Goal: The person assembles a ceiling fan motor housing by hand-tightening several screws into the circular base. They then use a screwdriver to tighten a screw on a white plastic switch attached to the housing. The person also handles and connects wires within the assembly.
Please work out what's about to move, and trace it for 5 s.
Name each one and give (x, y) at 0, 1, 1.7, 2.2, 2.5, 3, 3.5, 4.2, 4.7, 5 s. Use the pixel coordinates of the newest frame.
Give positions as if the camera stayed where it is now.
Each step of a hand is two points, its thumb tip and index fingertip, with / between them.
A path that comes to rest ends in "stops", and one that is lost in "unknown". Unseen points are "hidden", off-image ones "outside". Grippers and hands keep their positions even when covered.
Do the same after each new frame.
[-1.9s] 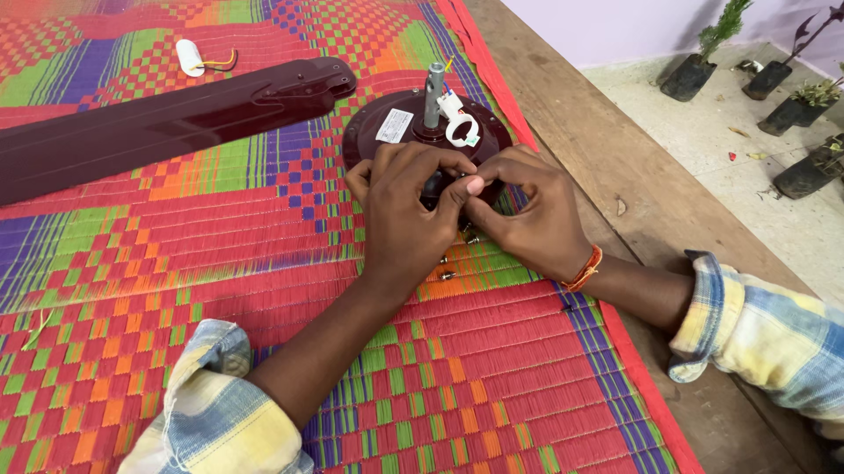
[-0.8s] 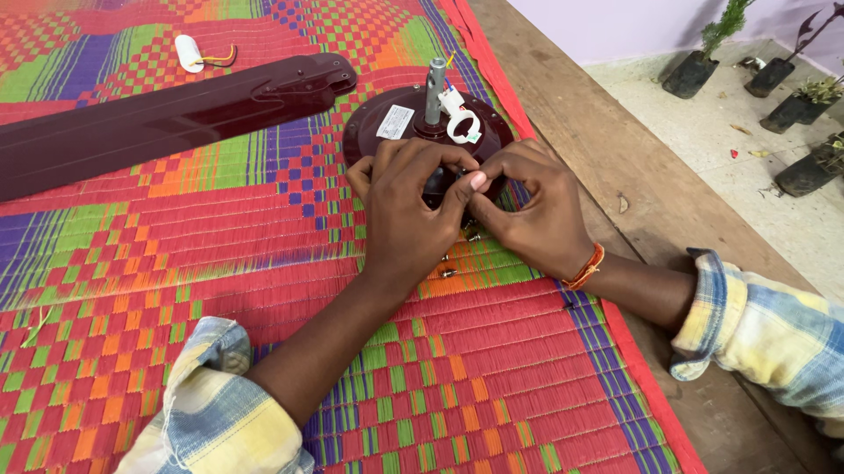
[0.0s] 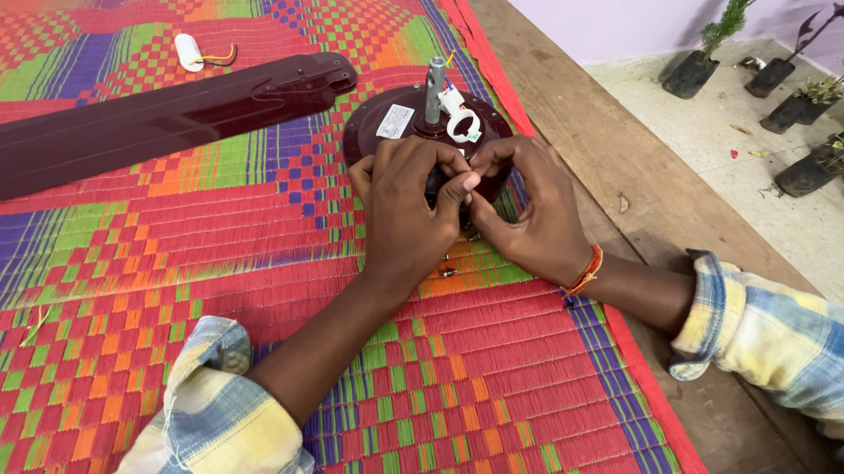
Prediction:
left hand: (484, 173)/(458, 174) (490, 184)/(453, 173) (490, 181)/(469, 169) (483, 185)/(465, 174) (489, 191)/(477, 173) (480, 188)/(462, 176) (487, 192)/(451, 177) (483, 188)/(464, 166) (484, 190)/(454, 174) (491, 197)/(450, 175)
right hand: (470, 196)/(482, 164) (476, 196)/(475, 167) (476, 196)/(479, 156) (465, 204)/(470, 155) (453, 216)/(469, 151) (447, 224)/(458, 156) (454, 217)/(463, 170) (450, 222)/(464, 169) (449, 225)/(456, 173) (453, 228)/(456, 172)

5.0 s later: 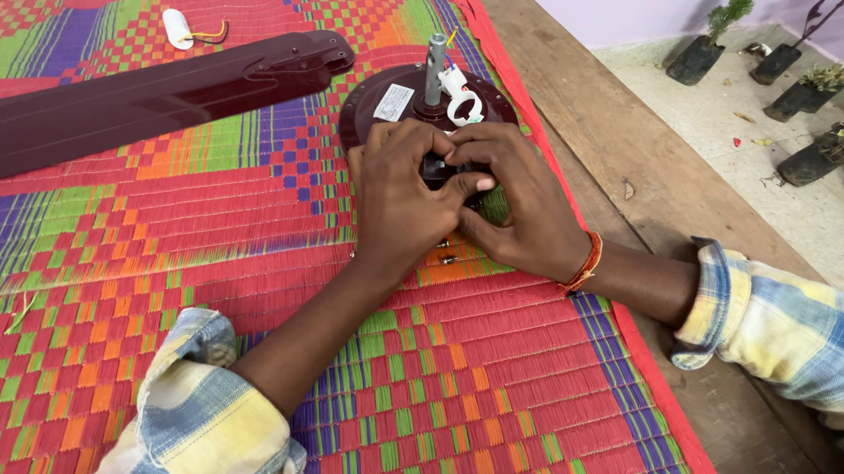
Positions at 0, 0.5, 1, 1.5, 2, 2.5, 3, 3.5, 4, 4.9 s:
small blue-handled screwdriver: hidden hidden hidden (465, 165) (463, 163) (464, 165) (461, 165) (469, 166) (466, 164) (497, 134)
left hand: (493, 183)/(451, 159) (476, 171)/(464, 155) (475, 172)/(452, 161) (485, 172)/(457, 165) (448, 136)/(451, 132) (448, 138)/(454, 139) (450, 137)/(456, 137) (450, 139)/(456, 138) (452, 139)/(457, 138) (399, 132)/(348, 92)
right hand: (453, 215)/(457, 156) (446, 212)/(461, 155) (452, 215)/(453, 162) (462, 194)/(475, 143) (457, 182)/(476, 147) (466, 179)/(463, 139) (462, 180)/(474, 145) (464, 179)/(479, 144) (457, 182)/(475, 138) (506, 142)/(480, 129)

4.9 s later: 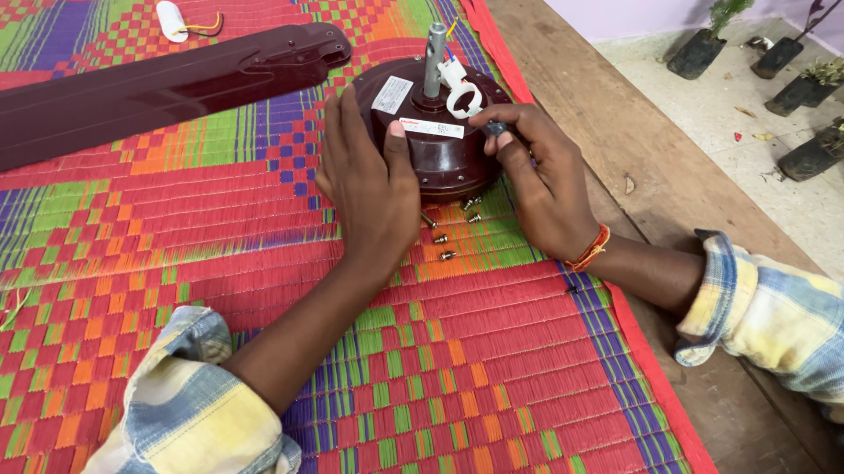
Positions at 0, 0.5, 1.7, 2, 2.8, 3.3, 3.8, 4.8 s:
small blue-handled screwdriver: (494, 129) (514, 103) (457, 160) (454, 161) hidden hidden (471, 172) (466, 147)
left hand: (396, 128)/(345, 88) (382, 136)/(332, 103) (446, 157)/(454, 116) (442, 155)/(457, 123) (453, 155)/(462, 129) (453, 162)/(461, 128) (456, 179)/(464, 139) (463, 149)/(485, 119)
right hand: (503, 138)/(478, 125) (515, 110)/(497, 93) (456, 178)/(454, 146) (454, 178)/(451, 146) (463, 161)/(463, 147) (459, 167)/(457, 145) (480, 164)/(470, 152) (465, 171)/(467, 156)

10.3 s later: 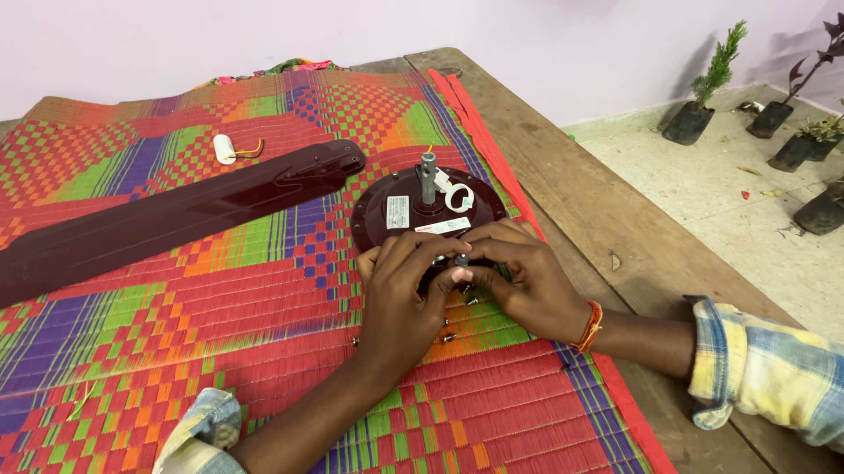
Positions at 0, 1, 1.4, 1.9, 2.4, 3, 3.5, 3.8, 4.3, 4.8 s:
small blue-handled screwdriver: (462, 261) (524, 201) (522, 200) (517, 203) (499, 221) (492, 218) (475, 242) (471, 242) (471, 246) (464, 247)
left hand: (468, 271)/(464, 249) (384, 235)/(342, 210) (385, 242)/(356, 226) (380, 235)/(337, 212) (393, 243)/(352, 217) (395, 246)/(360, 211) (379, 223)/(380, 197) (380, 223)/(382, 196) (419, 241)/(433, 221) (464, 248)/(474, 236)
right hand: (460, 278)/(456, 261) (518, 214)/(507, 220) (517, 214)/(506, 217) (513, 216)/(501, 217) (496, 235)/(488, 234) (489, 236)/(483, 237) (474, 262)/(470, 253) (470, 264)/(463, 255) (467, 270)/(465, 262) (463, 272)/(469, 267)

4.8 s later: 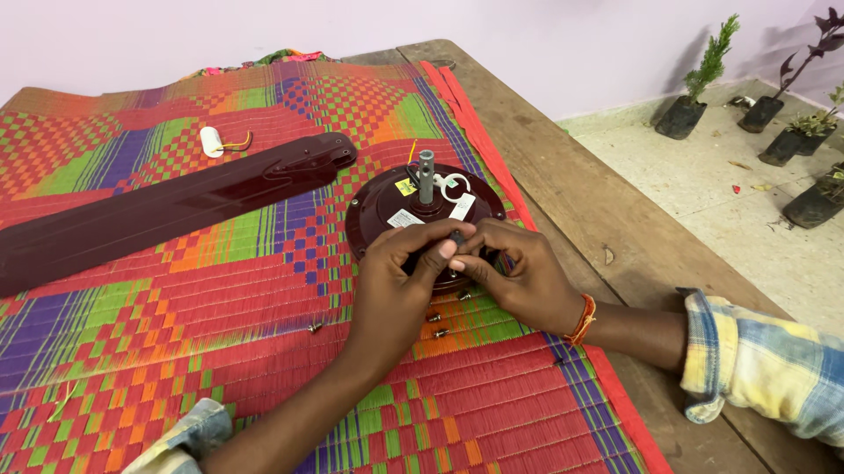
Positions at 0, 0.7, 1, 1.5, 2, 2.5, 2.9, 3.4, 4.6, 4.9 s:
small blue-handled screwdriver: (456, 240) (464, 249) (455, 255) (452, 256) (454, 260) (449, 234) (453, 240) (455, 246) (455, 238) (454, 238)
left hand: (456, 241)/(466, 228) (463, 239)/(486, 228) (457, 235)/(476, 237) (464, 231)/(471, 235) (469, 245)/(468, 235) (461, 234)/(462, 229) (467, 246)/(463, 234) (488, 253)/(456, 246) (457, 237)/(467, 234) (460, 241)/(466, 237)
right hand: (454, 265)/(461, 260) (461, 261)/(451, 245) (456, 264)/(450, 244) (459, 260)/(446, 251) (459, 256)/(452, 263) (455, 257)/(449, 246) (459, 262)/(459, 260) (467, 264)/(455, 267) (451, 263)/(447, 255) (456, 263)/(451, 262)

